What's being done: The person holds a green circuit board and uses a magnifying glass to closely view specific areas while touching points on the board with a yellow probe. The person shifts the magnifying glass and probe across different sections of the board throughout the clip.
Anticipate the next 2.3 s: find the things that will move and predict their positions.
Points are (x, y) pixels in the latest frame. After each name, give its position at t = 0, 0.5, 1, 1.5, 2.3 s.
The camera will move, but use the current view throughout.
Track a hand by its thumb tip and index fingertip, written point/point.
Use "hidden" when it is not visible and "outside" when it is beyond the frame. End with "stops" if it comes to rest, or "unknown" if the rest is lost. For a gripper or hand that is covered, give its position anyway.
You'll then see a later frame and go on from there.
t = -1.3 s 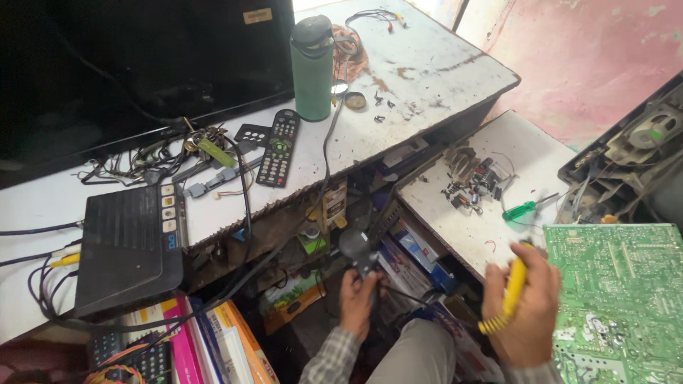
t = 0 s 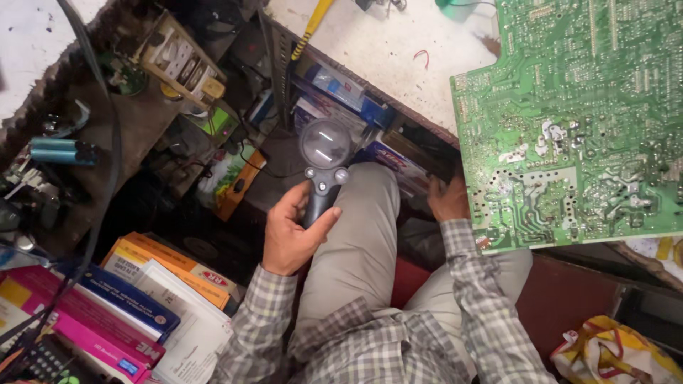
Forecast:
magnifying glass: (324, 169) (332, 190) (356, 211) (358, 218) (426, 198)
wooden tool drawer: (418, 156) (421, 155) (433, 201) (430, 194) (430, 194)
left hand: (338, 211)/(323, 182) (344, 237)/(334, 205) (365, 255)/(361, 228) (369, 255)/(366, 234) (442, 213)/(422, 179)
right hand: (432, 177)/(450, 165) (427, 189)/(444, 183) (420, 246)/(435, 241) (470, 241)/(473, 235) (476, 237)/(471, 228)

